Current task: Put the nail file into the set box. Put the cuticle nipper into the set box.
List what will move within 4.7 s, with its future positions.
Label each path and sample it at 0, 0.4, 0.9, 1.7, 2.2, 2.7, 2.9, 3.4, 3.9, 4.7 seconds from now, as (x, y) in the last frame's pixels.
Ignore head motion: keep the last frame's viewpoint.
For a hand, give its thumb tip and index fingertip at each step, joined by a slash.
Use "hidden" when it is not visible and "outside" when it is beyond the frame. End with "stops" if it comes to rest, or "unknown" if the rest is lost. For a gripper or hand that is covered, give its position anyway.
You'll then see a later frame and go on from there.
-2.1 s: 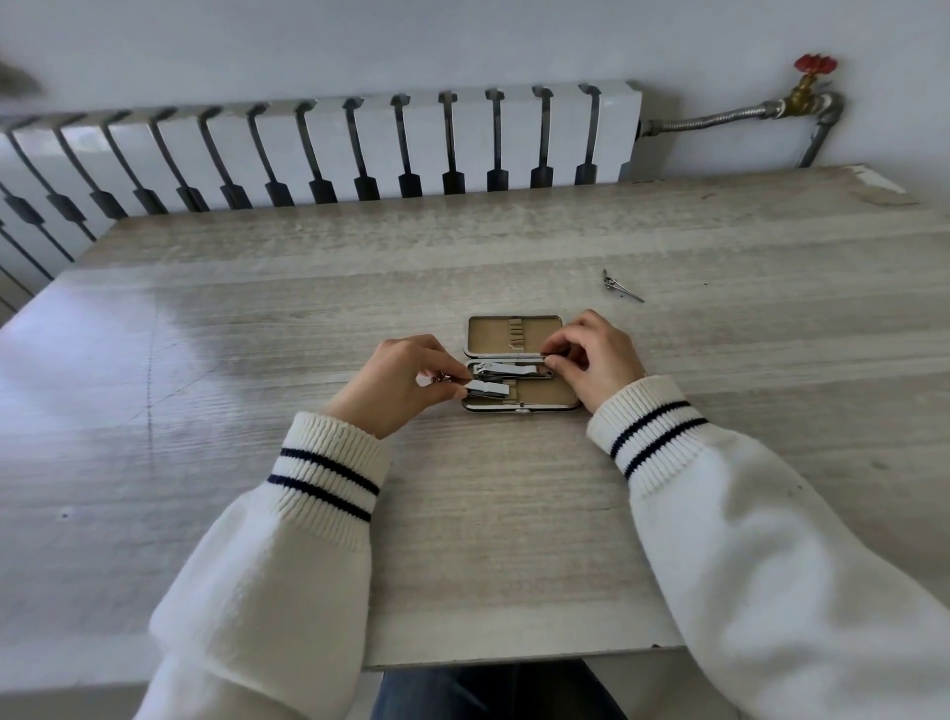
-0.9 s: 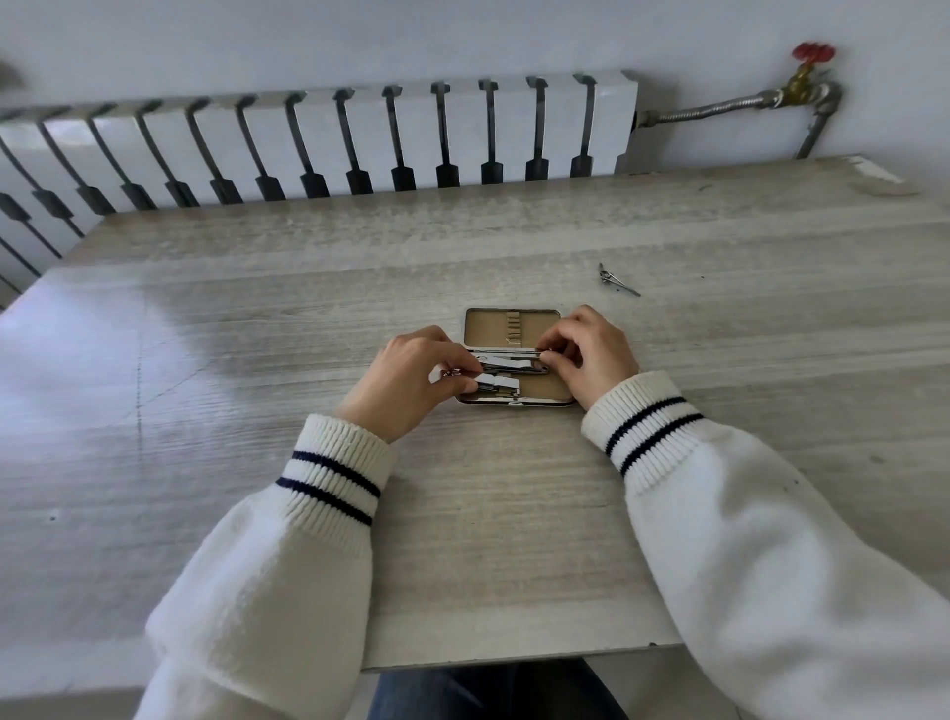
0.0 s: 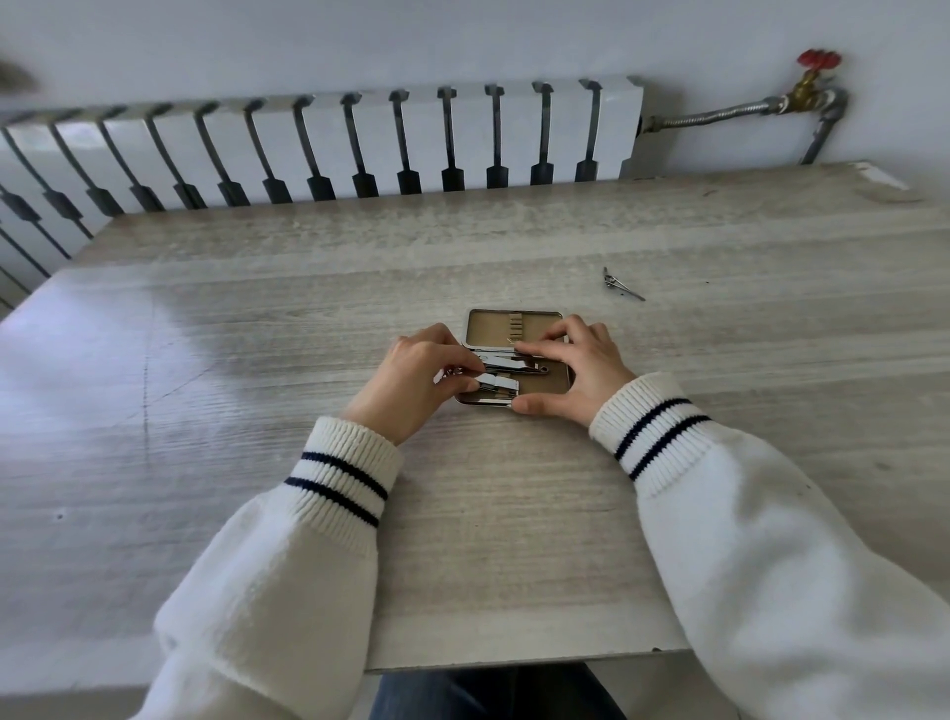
silver nail clipper with file: (488, 382) (499, 382) stops
left hand: (475, 378)/(483, 365) (487, 375)/(493, 362) (495, 382)/(500, 368) (476, 384)/(481, 369) (485, 384)/(488, 370) (475, 363)/(478, 356) (487, 373)/(486, 338) (497, 389)/(490, 337) stops
right hand: (507, 403)/(511, 341) (507, 403)/(511, 342) (506, 404)/(510, 344) (506, 402)/(510, 341) (507, 403)/(511, 342) (508, 401)/(510, 340) (509, 395)/(513, 340) (518, 376)/(521, 340) (621, 308)/(618, 291) (624, 306)/(623, 291)

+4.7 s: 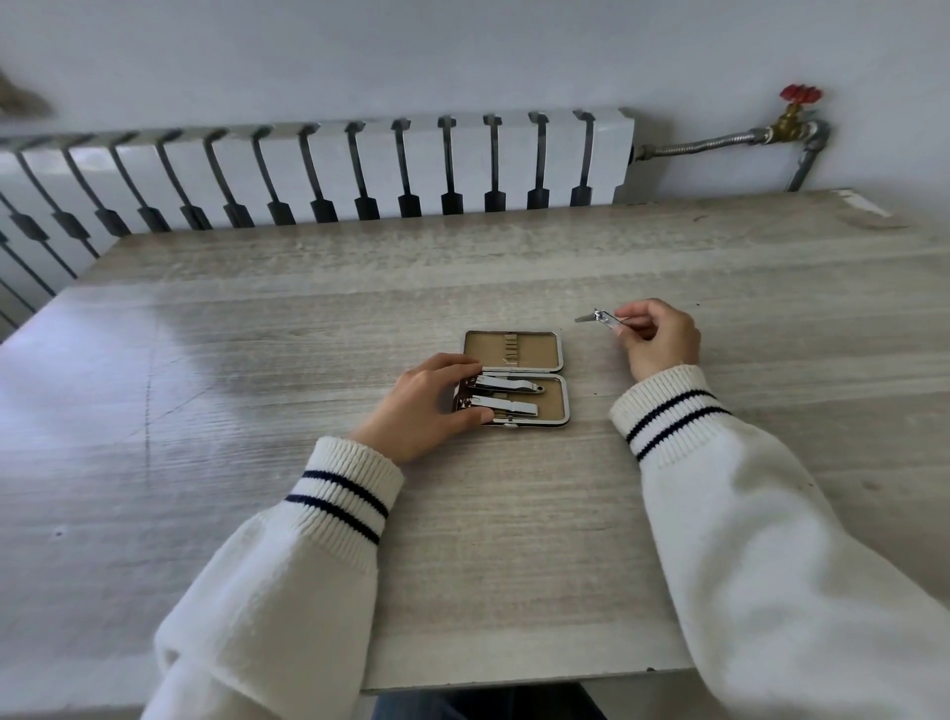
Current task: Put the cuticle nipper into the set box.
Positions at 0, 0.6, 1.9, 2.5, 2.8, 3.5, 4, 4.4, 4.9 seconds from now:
small silver cuticle nipper: (606, 318) (505, 354) (517, 353) (525, 370) (527, 366) (527, 362) (524, 357) (513, 366) (525, 357)
left hand: (495, 407)/(485, 357) (479, 358)/(483, 356) (487, 349)/(498, 373) (513, 357)/(517, 393) (519, 364)/(520, 401) (506, 373)/(512, 391) (512, 377)/(514, 378) (507, 382)/(504, 386) (510, 385)/(509, 365)
right hand: (617, 327)/(617, 313) (525, 361)/(523, 357) (527, 351)/(500, 369) (525, 376)/(509, 382) (510, 373)/(514, 377) (502, 370)/(532, 368) (506, 363)/(521, 367) (519, 353)/(514, 355) (533, 345)/(528, 341)

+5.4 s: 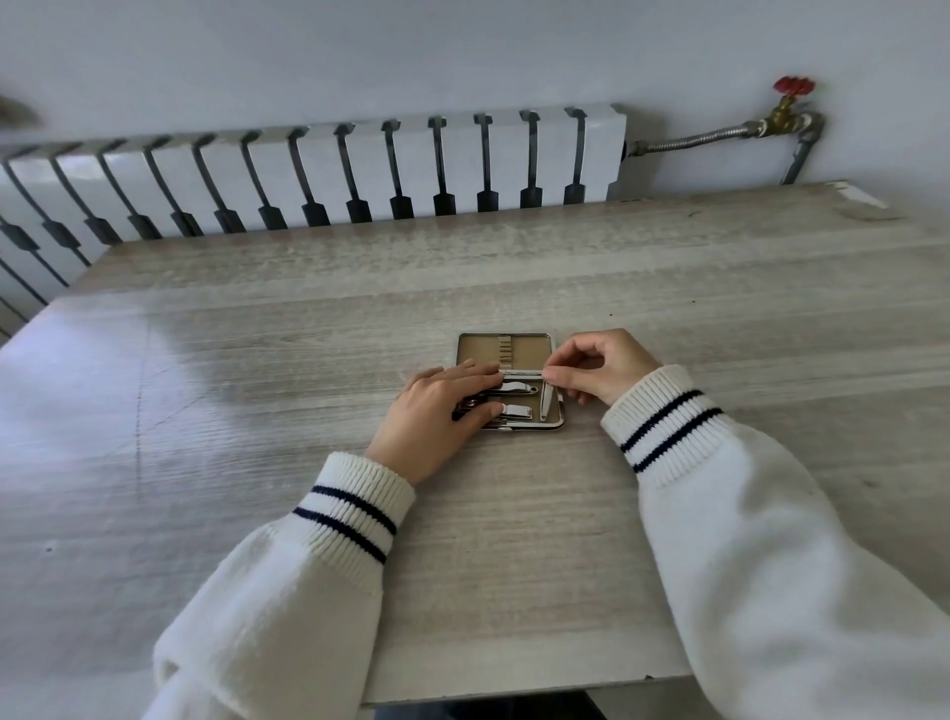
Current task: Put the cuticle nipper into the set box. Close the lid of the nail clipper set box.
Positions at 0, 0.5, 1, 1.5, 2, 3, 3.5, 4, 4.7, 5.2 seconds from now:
left hand: (502, 400)/(505, 366) (500, 401)/(503, 368) (501, 401)/(502, 367) (457, 373)/(475, 352) (447, 375)/(450, 352) (440, 363)/(448, 348) (444, 364)/(451, 358) (443, 368)/(452, 363) (497, 415)/(495, 363) (476, 419)/(489, 350)
right hand: (540, 374)/(543, 373) (535, 381)/(537, 373) (545, 377)/(545, 375) (564, 353)/(559, 345) (553, 364)/(557, 345) (565, 335)/(556, 327) (564, 361)/(556, 347) (566, 386)/(552, 361) (541, 425)/(514, 373) (539, 414)/(519, 364)

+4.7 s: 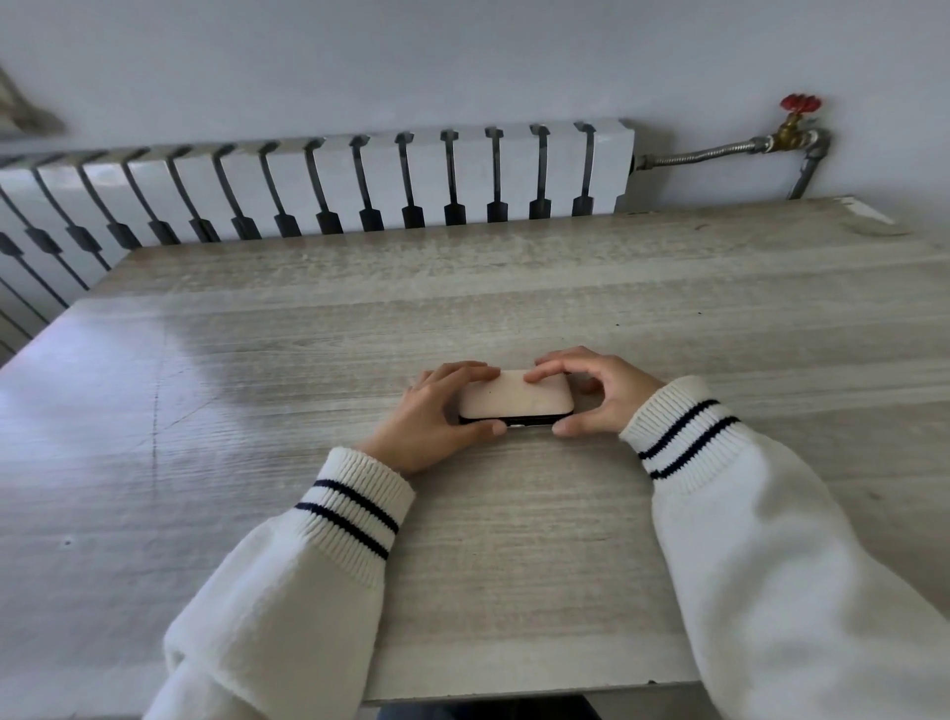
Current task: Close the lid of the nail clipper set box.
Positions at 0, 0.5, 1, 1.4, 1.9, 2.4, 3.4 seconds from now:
beige hinged manicure set case: (515, 396) (515, 392) (508, 372) (510, 369) (510, 371) (510, 371) (498, 353)
left hand: (505, 421)/(503, 370) (484, 424)/(497, 358) (474, 387)/(469, 355) (472, 379)/(458, 360) (470, 381)/(452, 371) (469, 382)/(450, 375) (452, 370)/(450, 354)
right hand: (547, 432)/(522, 380) (546, 420)/(527, 371) (540, 377)/(540, 355) (547, 385)/(555, 360) (546, 387)/(559, 366) (547, 385)/(562, 367) (545, 372)/(548, 358)

